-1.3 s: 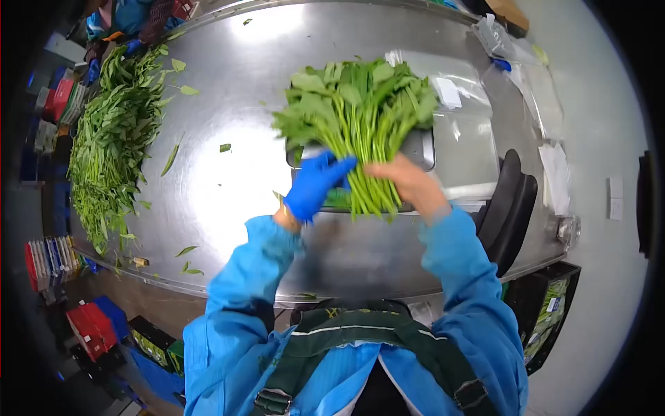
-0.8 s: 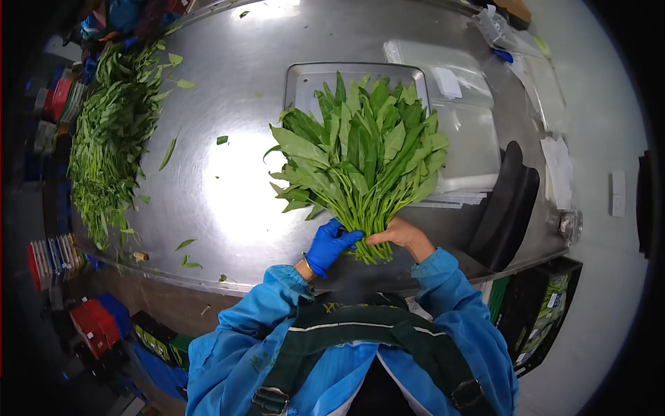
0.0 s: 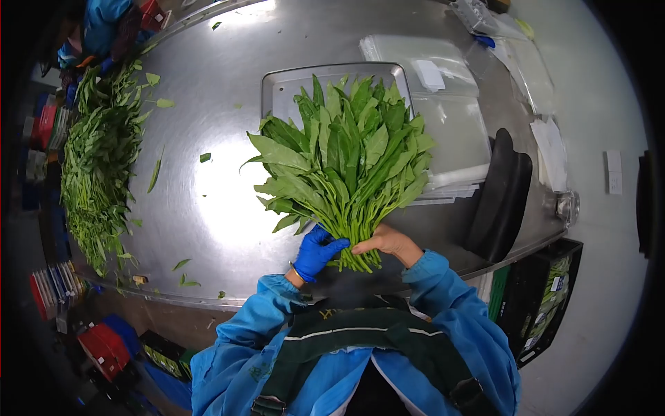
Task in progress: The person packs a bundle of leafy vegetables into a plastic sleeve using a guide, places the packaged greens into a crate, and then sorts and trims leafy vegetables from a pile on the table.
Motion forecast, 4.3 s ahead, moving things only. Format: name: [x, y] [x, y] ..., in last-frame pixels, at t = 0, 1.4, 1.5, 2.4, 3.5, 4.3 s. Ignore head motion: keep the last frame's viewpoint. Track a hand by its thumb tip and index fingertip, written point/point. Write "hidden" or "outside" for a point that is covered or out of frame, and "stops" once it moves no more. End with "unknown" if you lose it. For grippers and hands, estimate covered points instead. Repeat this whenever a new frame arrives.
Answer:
bunch of leafy greens: [345, 166] [348, 169] [351, 176] [457, 235] [571, 175] [505, 188]
curved black guide sheet: [500, 198] [500, 198] [500, 198] [500, 198] [509, 235] [505, 238]
left hand: [346, 245]/[342, 228] [334, 242]/[336, 236] [337, 245]/[340, 238] [383, 285]/[390, 275] [491, 239]/[499, 228] [472, 211]/[471, 186]
right hand: [354, 253]/[343, 230] [349, 253]/[344, 234] [355, 257]/[351, 238] [520, 268]/[523, 248] [576, 237]/[592, 228] [479, 231]/[501, 218]

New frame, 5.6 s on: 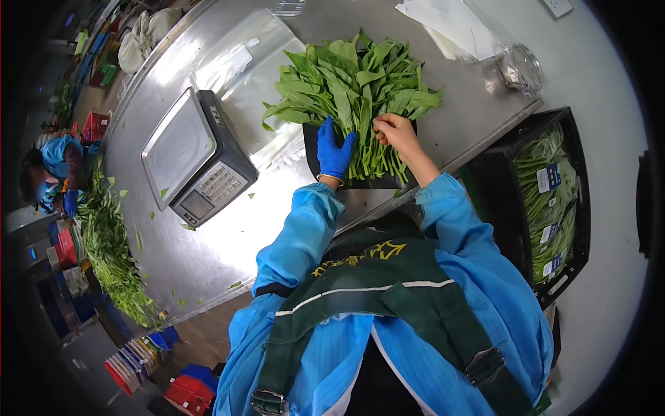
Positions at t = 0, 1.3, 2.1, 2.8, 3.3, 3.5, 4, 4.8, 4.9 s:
curved black guide sheet: [362, 161] [362, 161] [362, 161] [348, 151] [341, 157] [341, 157] [341, 157] [353, 150] [354, 148]
left hand: [357, 136]/[328, 115] [363, 146]/[329, 117] [336, 147]/[321, 132] [361, 126]/[329, 101] [384, 160]/[343, 110] [382, 160]/[344, 111] [375, 143]/[343, 111] [323, 149]/[305, 133] [325, 141]/[314, 127]
right hand: [376, 122]/[374, 123] [369, 135]/[372, 140] [291, 233]/[286, 225] [402, 151]/[407, 133] [403, 178]/[401, 172] [402, 174]/[400, 175] [385, 178]/[382, 172] [411, 108]/[402, 95] [416, 102]/[407, 97]

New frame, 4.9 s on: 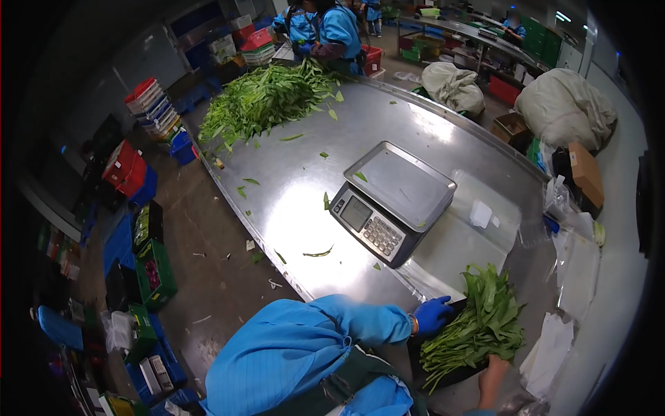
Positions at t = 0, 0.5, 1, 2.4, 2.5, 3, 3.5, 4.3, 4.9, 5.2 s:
bunch of leafy greens: [478, 329] [495, 354] [451, 366] [442, 385] [443, 384] [451, 354] [455, 357] [446, 355] [445, 385] [443, 365]
curved black guide sheet: [447, 343] [454, 339] [445, 335] [444, 360] [445, 357] [443, 327] [449, 328] [448, 323] [454, 356] [454, 352]
clear plastic sleeve: [464, 241] [464, 241] [464, 241] [464, 241] [469, 252] [469, 252] [471, 253] [463, 290] [478, 310] [485, 303]
left hand: [444, 320]/[452, 308] [478, 332]/[481, 330] [435, 349]/[451, 344] [458, 294]/[462, 282] [453, 279]/[457, 269] [454, 267]/[456, 265] [457, 267]/[459, 264] [432, 281]/[427, 274] [440, 311]/[459, 299] [433, 280]/[449, 269]
right hand: [487, 367]/[489, 360] [452, 370]/[458, 366] [473, 336]/[480, 325] [428, 379]/[440, 376] [429, 378]/[440, 376] [436, 349]/[448, 343] [440, 351]/[449, 350] [444, 339]/[453, 339] [450, 375]/[456, 376] [452, 378]/[461, 377]

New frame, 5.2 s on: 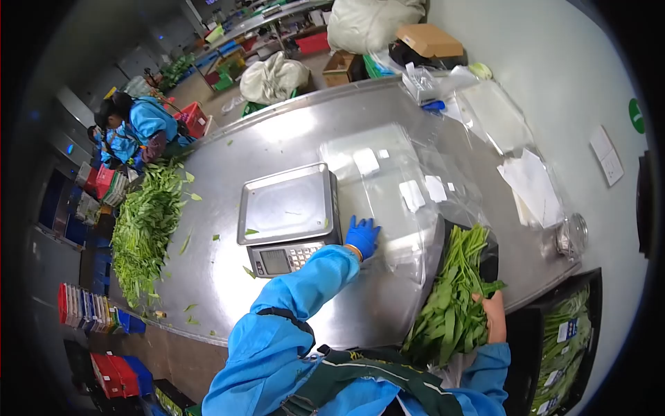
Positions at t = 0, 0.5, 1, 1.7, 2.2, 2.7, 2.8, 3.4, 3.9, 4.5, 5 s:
bunch of leafy greens: [455, 296] [444, 291] [437, 293] [422, 301] [414, 267] [395, 310] [391, 311] [393, 306] [392, 308] [392, 309] [396, 304]
curved black guide sheet: [452, 281] [437, 261] [426, 265] [413, 271] [425, 300] [418, 293] [413, 297] [413, 290] stops
clear plastic sleeve: [436, 224] [437, 228] [420, 238] [410, 260] [396, 282] [397, 280] [392, 281] [393, 274] stops
left hand: [379, 249]/[383, 228] [428, 282]/[415, 260] [415, 285]/[405, 274] [386, 297]/[385, 296] [360, 282]/[365, 277] unknown
right hand: [475, 294]/[481, 285] [460, 283]/[464, 279] [480, 264]/[488, 249] [452, 310]/[453, 305] [482, 281]/[478, 271] [450, 320]/[443, 318] [446, 322]/[440, 320] [439, 312]/[436, 311] [442, 316]/[439, 316] stops

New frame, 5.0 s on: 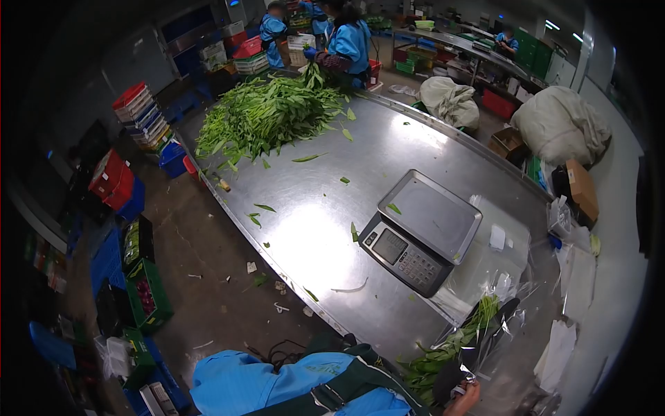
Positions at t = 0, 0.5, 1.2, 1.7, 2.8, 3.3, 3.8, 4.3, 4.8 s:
bunch of leafy greens: [449, 352] [449, 352] [450, 349] [461, 359] [476, 370] [466, 357] [517, 337] [470, 339] [469, 321]
curved black guide sheet: [473, 352] [473, 354] [471, 355] [474, 370] [479, 352] [469, 347] [534, 330] [493, 346] [489, 333]
clear plastic sleeve: [480, 331] [480, 331] [477, 332] [484, 350] [488, 359] [478, 344] [511, 331] [475, 338] [477, 326]
white adhesive backing strip: hidden hidden hidden hidden hidden hidden [511, 334] [458, 384] [449, 368]
left hand: [270, 331]/[276, 331] [265, 326]/[270, 326] [254, 318]/[259, 320] [342, 315]/[343, 320] [478, 343]/[479, 342] [428, 352]/[428, 350] [490, 299]/[491, 307] [411, 353]/[449, 288] [421, 354]/[455, 280]
right hand: [471, 384]/[468, 381] [470, 383]/[467, 380] [470, 383]/[466, 382] [469, 404]/[468, 401] [449, 394]/[451, 392] [451, 398]/[444, 398] [540, 368]/[545, 358] [513, 361]/[508, 361] [505, 362]/[499, 356]

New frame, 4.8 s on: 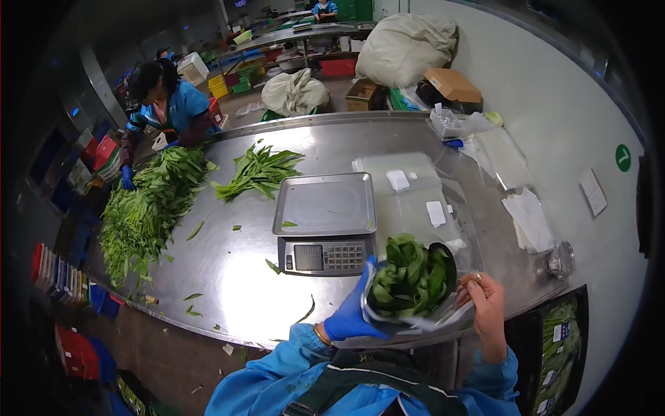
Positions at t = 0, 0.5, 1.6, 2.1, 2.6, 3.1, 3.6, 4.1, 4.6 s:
bunch of leafy greens: [410, 278] [422, 260] [475, 283] [428, 314] [433, 315] [438, 326] [439, 332] stops
curved black guide sheet: [442, 268] [454, 265] [536, 211] [509, 271] stops
clear plastic sleeve: [421, 276] [424, 261] [476, 275] [430, 318] [434, 328] [436, 338] [440, 341] stops
white adhesive backing strip: [426, 324] [411, 309] [468, 264] [431, 377] [433, 379] [428, 386] [446, 382] [456, 381] hidden
left hand: [390, 332]/[370, 255] [398, 309]/[388, 235] [458, 285]/[460, 268] [406, 319]/[395, 307] [388, 356]/[387, 353] [388, 377]/[392, 378] [394, 380]/[395, 383] [404, 384]/[407, 389] [395, 386]/[404, 377]
right hand: [474, 282]/[465, 281] [477, 288]/[483, 276] [562, 280]/[562, 273] [463, 342]/[459, 339] [472, 365]/[470, 361] [457, 378]/[462, 367] [401, 397]/[404, 390] [436, 411]/[439, 409] [480, 372]/[482, 359]

